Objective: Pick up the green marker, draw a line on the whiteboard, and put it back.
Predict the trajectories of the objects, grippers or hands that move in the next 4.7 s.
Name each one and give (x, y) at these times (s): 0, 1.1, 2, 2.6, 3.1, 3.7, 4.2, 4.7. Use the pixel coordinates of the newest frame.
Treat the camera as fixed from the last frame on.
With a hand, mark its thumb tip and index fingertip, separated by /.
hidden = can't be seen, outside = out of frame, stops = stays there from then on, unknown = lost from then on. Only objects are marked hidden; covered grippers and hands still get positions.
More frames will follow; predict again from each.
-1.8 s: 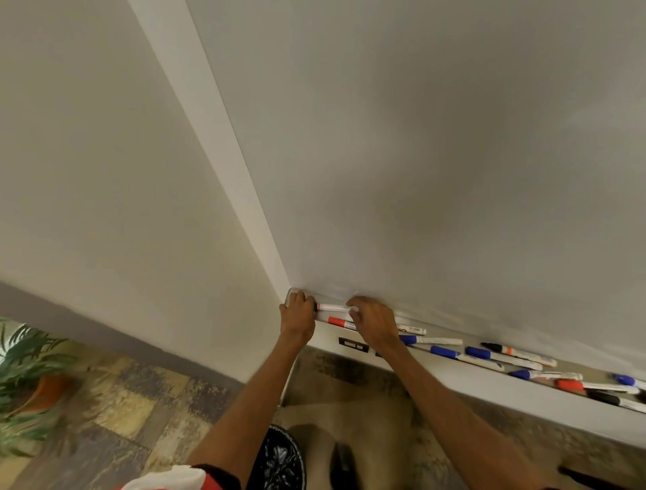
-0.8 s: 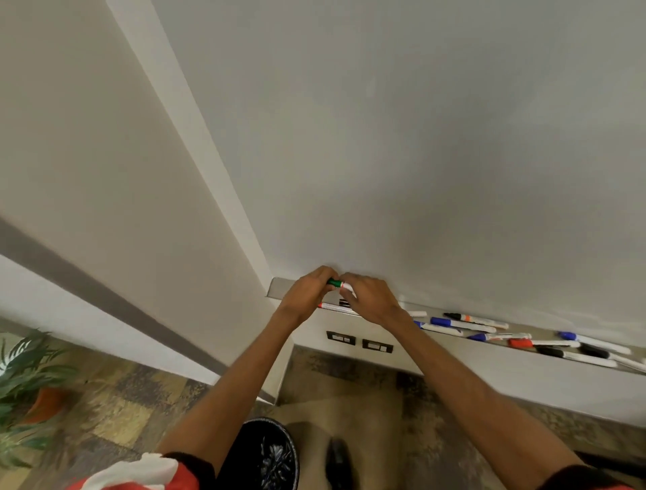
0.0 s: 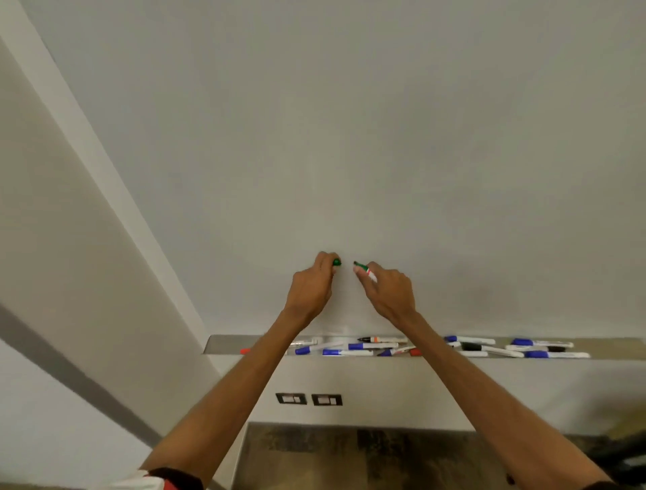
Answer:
green whiteboard marker: (371, 275) outside outside (426, 38) outside outside (424, 29) outside
green marker cap: (336, 263) outside hidden hidden hidden hidden outside outside
left hand: (333, 268)/(333, 263) outside outside outside outside outside outside outside
right hand: (357, 268)/(369, 279) outside outside (407, 26)/(390, 51) outside outside (394, 32)/(403, 42) outside

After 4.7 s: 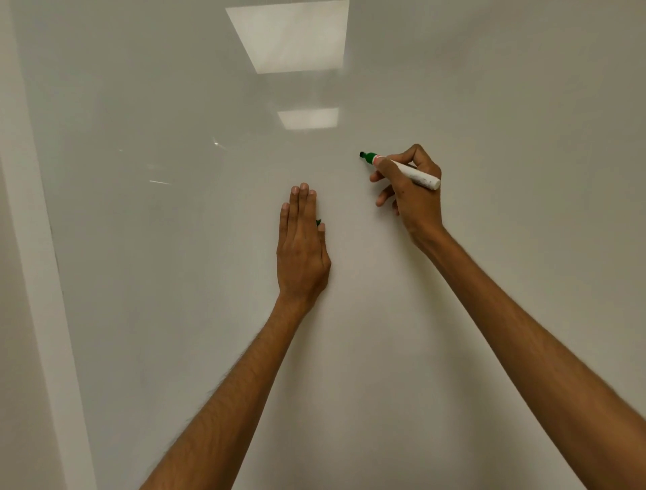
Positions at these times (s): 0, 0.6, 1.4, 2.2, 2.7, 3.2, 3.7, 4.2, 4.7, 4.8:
green whiteboard marker: (403, 171) (394, 243) (392, 267) (373, 356) (343, 435) outside outside outside outside outside
green marker cap: (318, 222) (318, 222) (318, 261) (314, 380) (302, 467) outside outside outside outside outside
left hand: (314, 223)/(303, 190) (320, 223)/(313, 203) (317, 267)/(301, 236) (332, 415)/(317, 381) outside outside outside outside unknown
right hand: (381, 158)/(390, 171) (373, 235)/(386, 246) (373, 267)/(389, 278) (362, 386)/(359, 391) (336, 487)/(332, 489) outside outside outside outside outside

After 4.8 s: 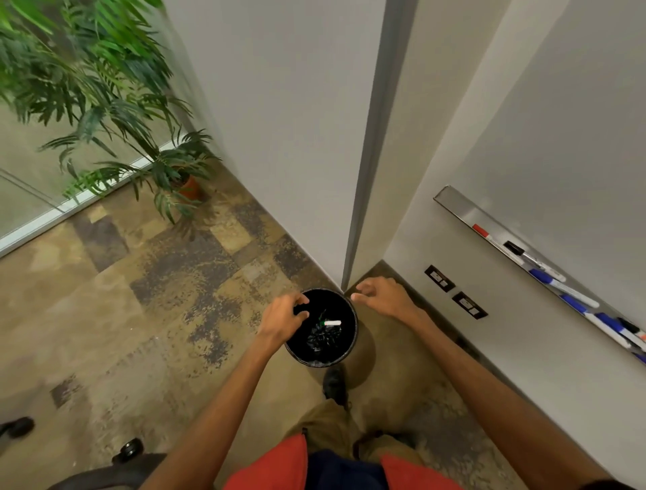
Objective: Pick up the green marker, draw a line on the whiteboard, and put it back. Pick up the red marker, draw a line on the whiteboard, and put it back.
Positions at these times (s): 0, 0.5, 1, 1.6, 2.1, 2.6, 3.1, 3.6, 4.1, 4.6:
red whiteboard marker: (497, 245) (497, 245) (497, 245) (501, 244) (511, 244) (530, 260) (580, 272) outside hidden hidden
red marker cap: (480, 231) (480, 231) (480, 231) (488, 234) (495, 237) (513, 251) (562, 258) outside hidden hidden
left hand: (307, 312)/(306, 300) (329, 286)/(329, 278) (416, 254)/(415, 245) (479, 239)/(494, 225) (492, 235)/(494, 233) (511, 252)/(507, 251) (553, 253)/(556, 249) outside unknown
right hand: (352, 295)/(362, 295) (362, 281)/(364, 280) (449, 246)/(449, 246) (510, 251)/(508, 246) (507, 246)/(507, 242) (520, 251)/(521, 250) (569, 261)/(571, 269) outside unknown

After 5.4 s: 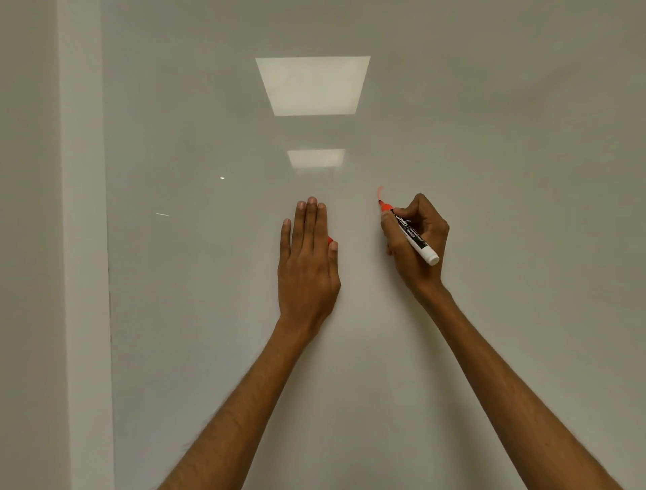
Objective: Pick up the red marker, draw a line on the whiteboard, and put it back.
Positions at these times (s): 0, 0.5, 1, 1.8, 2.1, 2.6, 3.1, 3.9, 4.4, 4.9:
red whiteboard marker: (410, 233) (419, 274) (428, 294) (435, 300) (441, 214) (429, 212) (437, 232) (431, 266) (433, 288) (445, 200)
right hand: (389, 212)/(404, 227) (394, 252)/(410, 264) (391, 282)/(418, 289) (394, 295)/(414, 301) (407, 199)/(421, 204) (399, 194)/(415, 205) (401, 218)/(426, 230) (395, 275)/(421, 276) (395, 297)/(421, 298) (411, 185)/(419, 195)

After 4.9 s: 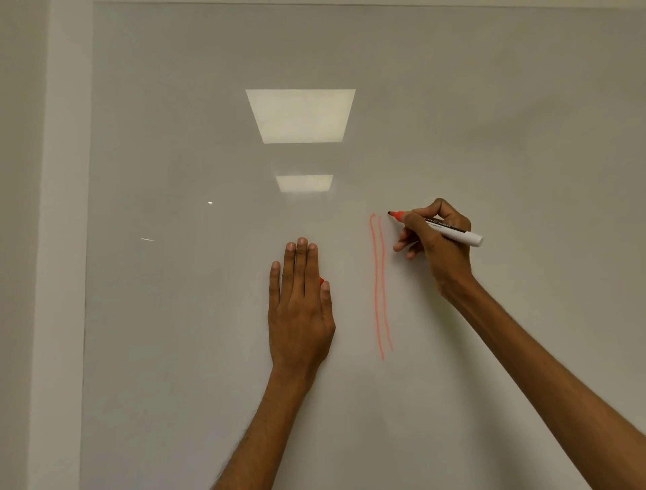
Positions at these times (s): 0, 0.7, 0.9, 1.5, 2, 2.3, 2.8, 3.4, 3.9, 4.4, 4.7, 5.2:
red whiteboard marker: (437, 227) (440, 294) (443, 305) (447, 331) (441, 321) (416, 347) outside outside outside outside outside outside
red marker cap: (322, 282) (323, 282) (322, 283) (324, 283) (322, 328) (320, 399) outside outside outside outside outside outside
left hand: (318, 281)/(304, 246) (318, 281)/(304, 247) (318, 282)/(304, 247) (320, 281)/(304, 249) (317, 331)/(310, 298) (323, 400)/(320, 375) outside outside outside outside outside outside
right hand: (403, 213)/(411, 222) (399, 286)/(429, 294) (401, 300)/(431, 307) (403, 330)/(433, 337) (401, 328)/(424, 333) (385, 350)/(381, 356) outside outside outside outside outside outside

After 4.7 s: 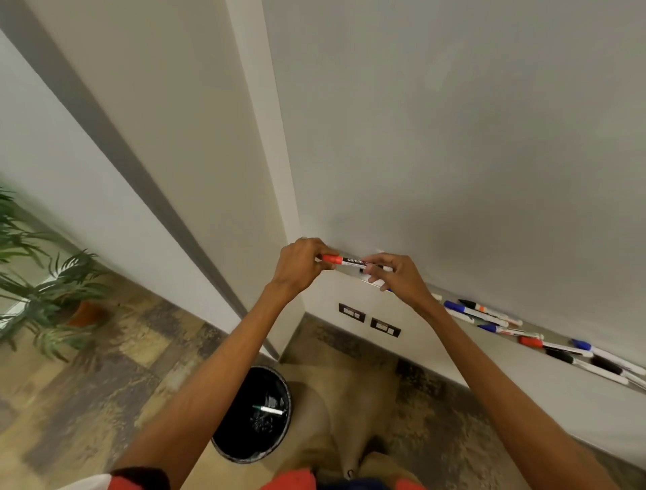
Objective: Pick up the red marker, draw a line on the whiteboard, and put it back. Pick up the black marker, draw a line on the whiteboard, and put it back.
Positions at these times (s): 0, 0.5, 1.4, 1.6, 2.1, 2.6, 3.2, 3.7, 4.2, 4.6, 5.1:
red whiteboard marker: (357, 264) (348, 258) (365, 276) (370, 279) (372, 279) (372, 279) (372, 279) (372, 279) (372, 279) (372, 279) hidden
black whiteboard marker: (374, 276) (374, 276) (374, 276) (374, 276) (383, 274) (386, 268) (425, 296) (471, 307) (597, 182) outside hidden
red marker cap: (331, 260) (328, 252) (346, 268) (353, 270) hidden hidden (354, 272) (354, 272) (354, 272) (354, 272) hidden
black marker cap: (368, 270) (368, 270) (368, 270) (368, 270) (371, 272) (375, 265) (413, 288) (449, 292) (529, 168) outside hidden
left hand: (334, 261)/(338, 251) (329, 257)/(332, 249) (342, 269)/(346, 267) (348, 269)/(350, 269) (357, 270)/(366, 264) (366, 261)/(372, 259) (407, 285)/(414, 284) (445, 293)/(451, 287) (529, 169)/(531, 167) outside unknown
right hand: (366, 266)/(362, 260) (356, 263)/(354, 259) (376, 287)/(374, 278) (382, 288)/(379, 279) (391, 287)/(388, 277) (380, 271)/(386, 267) (413, 291)/(418, 287) (452, 298)/(460, 301) (593, 186)/(596, 167) outside unknown

